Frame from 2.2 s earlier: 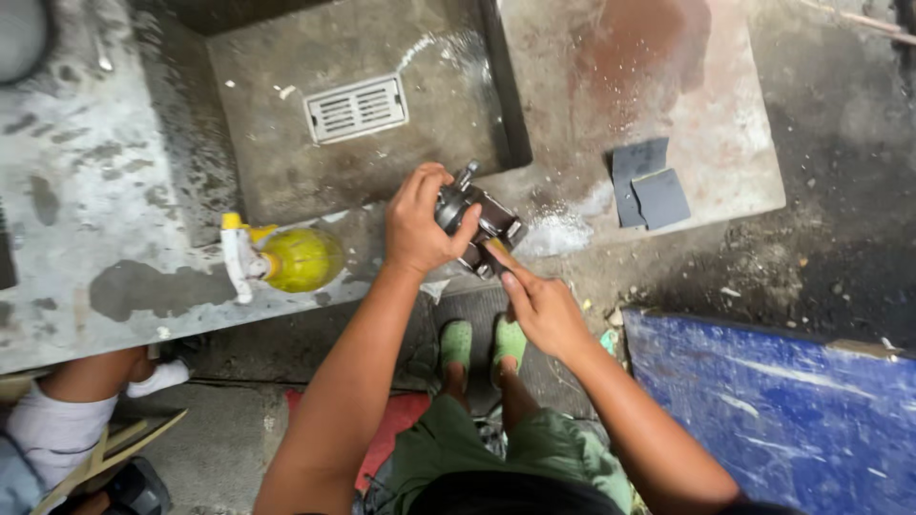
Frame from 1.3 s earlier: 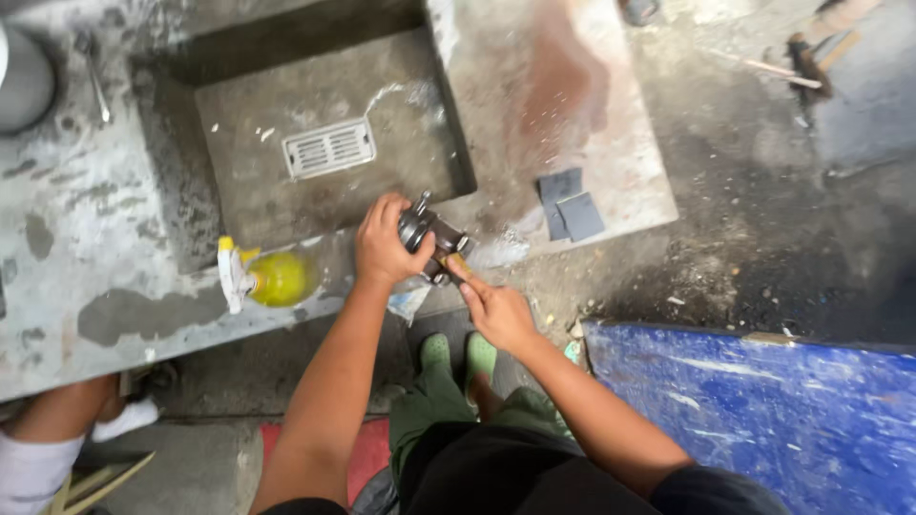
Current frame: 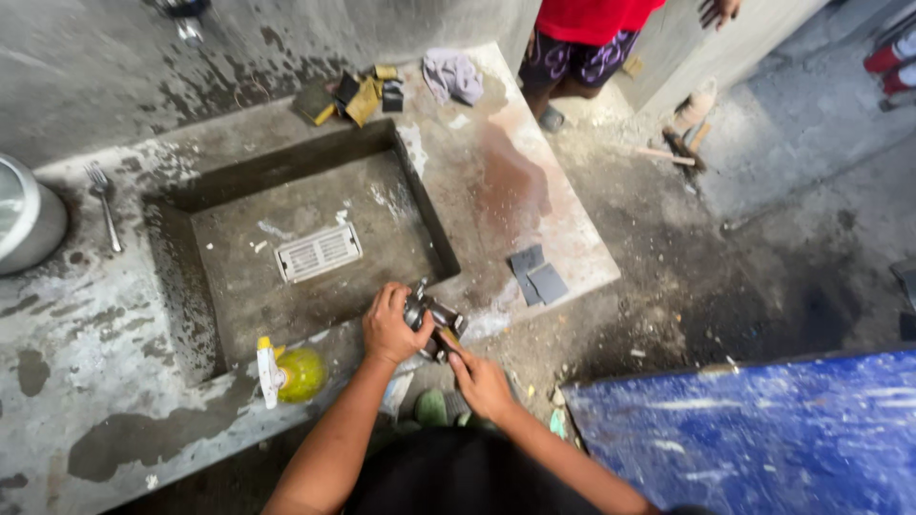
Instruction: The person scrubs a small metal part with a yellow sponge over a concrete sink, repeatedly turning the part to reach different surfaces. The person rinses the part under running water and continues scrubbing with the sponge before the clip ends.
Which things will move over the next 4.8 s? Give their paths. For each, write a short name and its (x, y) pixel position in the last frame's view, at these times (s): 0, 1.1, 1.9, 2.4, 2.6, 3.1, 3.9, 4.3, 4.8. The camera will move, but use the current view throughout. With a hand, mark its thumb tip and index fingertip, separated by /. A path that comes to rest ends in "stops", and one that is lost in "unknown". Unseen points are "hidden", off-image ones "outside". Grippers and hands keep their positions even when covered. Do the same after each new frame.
dark metal machine part: (434, 319) (417, 339) (420, 336) (418, 343) stops
narrow yellow and black scrubber: (448, 339) (430, 354) (428, 354) (426, 357) (425, 360) (425, 357) (425, 358) (448, 347) (427, 360)
left hand: (425, 311)/(408, 292) (413, 327)/(397, 311) (414, 326)/(400, 307) (412, 333)/(398, 316) stops
right hand: (452, 359)/(445, 338) (432, 368)/(427, 352) (433, 359)/(429, 379) (437, 372)/(426, 367) (438, 371)/(428, 370) (438, 368)/(433, 386) (435, 372)/(426, 360) (457, 359)/(450, 340) (432, 363)/(433, 377)

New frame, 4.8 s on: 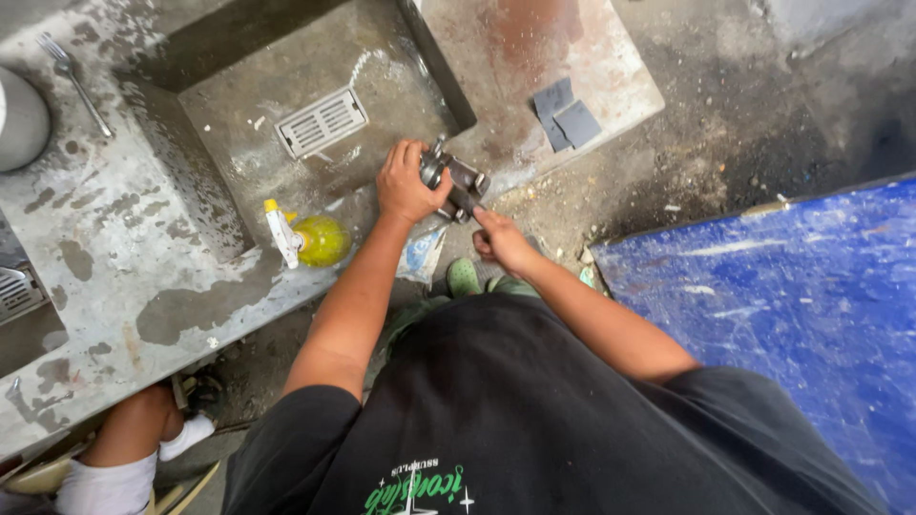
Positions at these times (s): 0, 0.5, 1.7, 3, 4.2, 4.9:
right hand: (470, 203)/(473, 220) (480, 217)/(470, 199) (483, 216)/(474, 200) (477, 208)/(475, 228) (478, 212)/(462, 200) (485, 206)/(481, 215)

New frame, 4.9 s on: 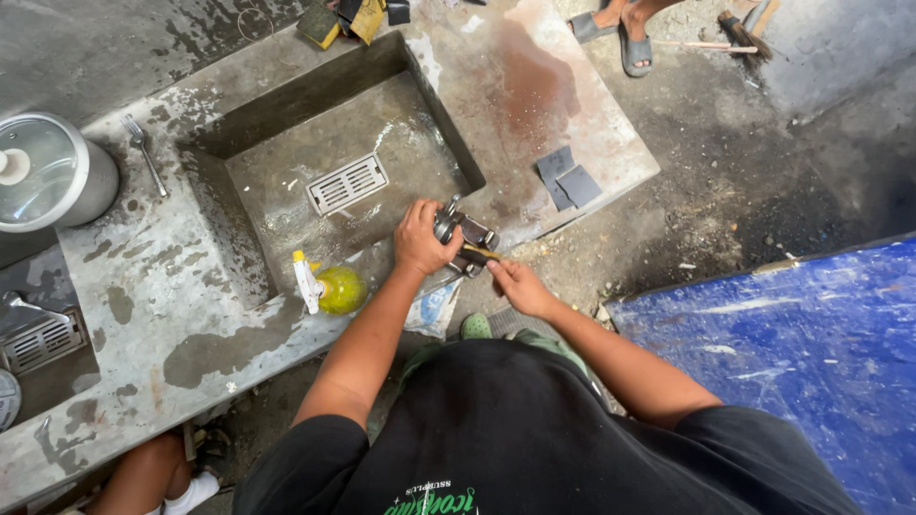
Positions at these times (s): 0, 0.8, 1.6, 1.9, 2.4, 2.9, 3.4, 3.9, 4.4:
right hand: (490, 263)/(487, 272) (488, 267)/(483, 265) (483, 263)/(473, 268) (482, 265)/(471, 261) (480, 270)/(473, 266) (491, 261)/(493, 273) (494, 265)/(483, 247) (496, 264)/(487, 251) (485, 264)/(487, 271)

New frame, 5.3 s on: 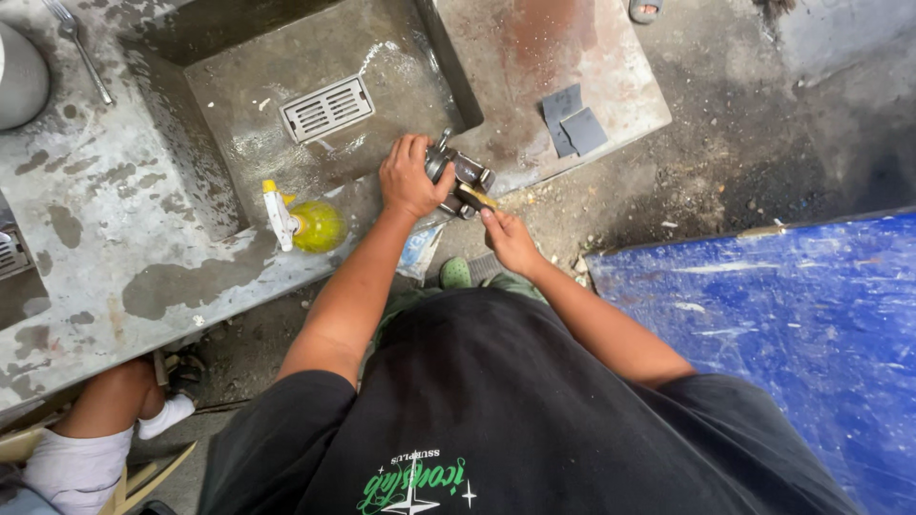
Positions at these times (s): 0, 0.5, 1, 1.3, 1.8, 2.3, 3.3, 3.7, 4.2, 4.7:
right hand: (478, 206)/(475, 223) (485, 208)/(492, 237) (486, 208)/(486, 226) (486, 203)/(486, 225) (483, 205)/(472, 188) (481, 204)/(469, 180) (485, 206)/(474, 183) (476, 203)/(471, 216) (480, 204)/(467, 207) (480, 217)/(474, 216)

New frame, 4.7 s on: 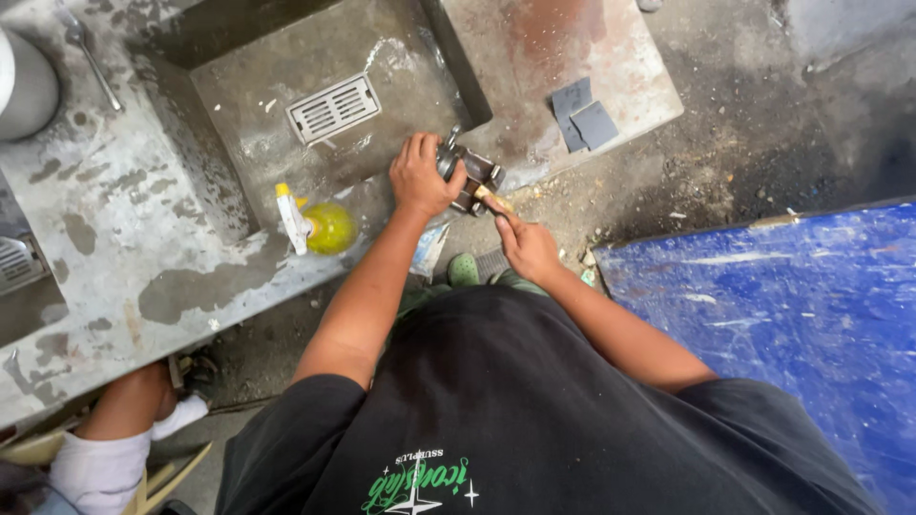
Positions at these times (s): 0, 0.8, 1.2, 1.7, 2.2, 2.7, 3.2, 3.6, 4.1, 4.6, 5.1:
dark metal machine part: (469, 176) (474, 152) (471, 161) (457, 162) (474, 154) (491, 147) (486, 147) (477, 139) (426, 138) (420, 125) (423, 127)
narrow yellow and black scrubber: (492, 202) (502, 152) (523, 140) (478, 162) (490, 180) (504, 166) (494, 164) (478, 164) (424, 165) (414, 157) (417, 153)
left hand: (460, 161)/(439, 142) (468, 148)/(445, 147) (464, 156)/(456, 121) (476, 134)/(453, 111) (501, 212)/(445, 150) (513, 189)/(458, 137) (499, 196)/(454, 134) (483, 190)/(450, 120) (424, 191)/(400, 116) (423, 177)/(396, 105) (422, 179)/(399, 104)
right hand: (495, 220)/(490, 219) (512, 161)/(506, 139) (533, 158)/(528, 152) (497, 193)/(485, 174) (505, 201)/(488, 183) (519, 188)/(502, 168) (507, 186)/(488, 170) (491, 180)/(474, 161) (433, 180)/(422, 163) (427, 170)/(417, 152) (428, 169)/(420, 152)

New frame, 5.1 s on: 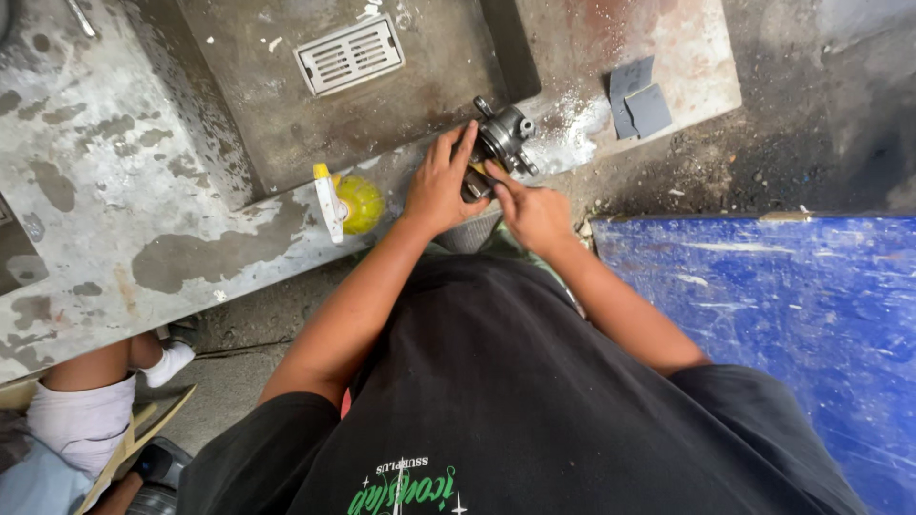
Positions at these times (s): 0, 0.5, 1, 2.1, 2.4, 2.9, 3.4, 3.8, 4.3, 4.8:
narrow yellow and black scrubber: (482, 173) (490, 184) (483, 183) (494, 185) (495, 184) (490, 178) (491, 188) (503, 187) (482, 180) (497, 180)
left hand: (483, 201)/(473, 118) (482, 207)/(474, 123) (483, 206)/(477, 125) (483, 209)/(481, 123) (484, 205)/(443, 118) (481, 204)/(445, 120) (482, 205)/(450, 120) (483, 205)/(453, 120) stops

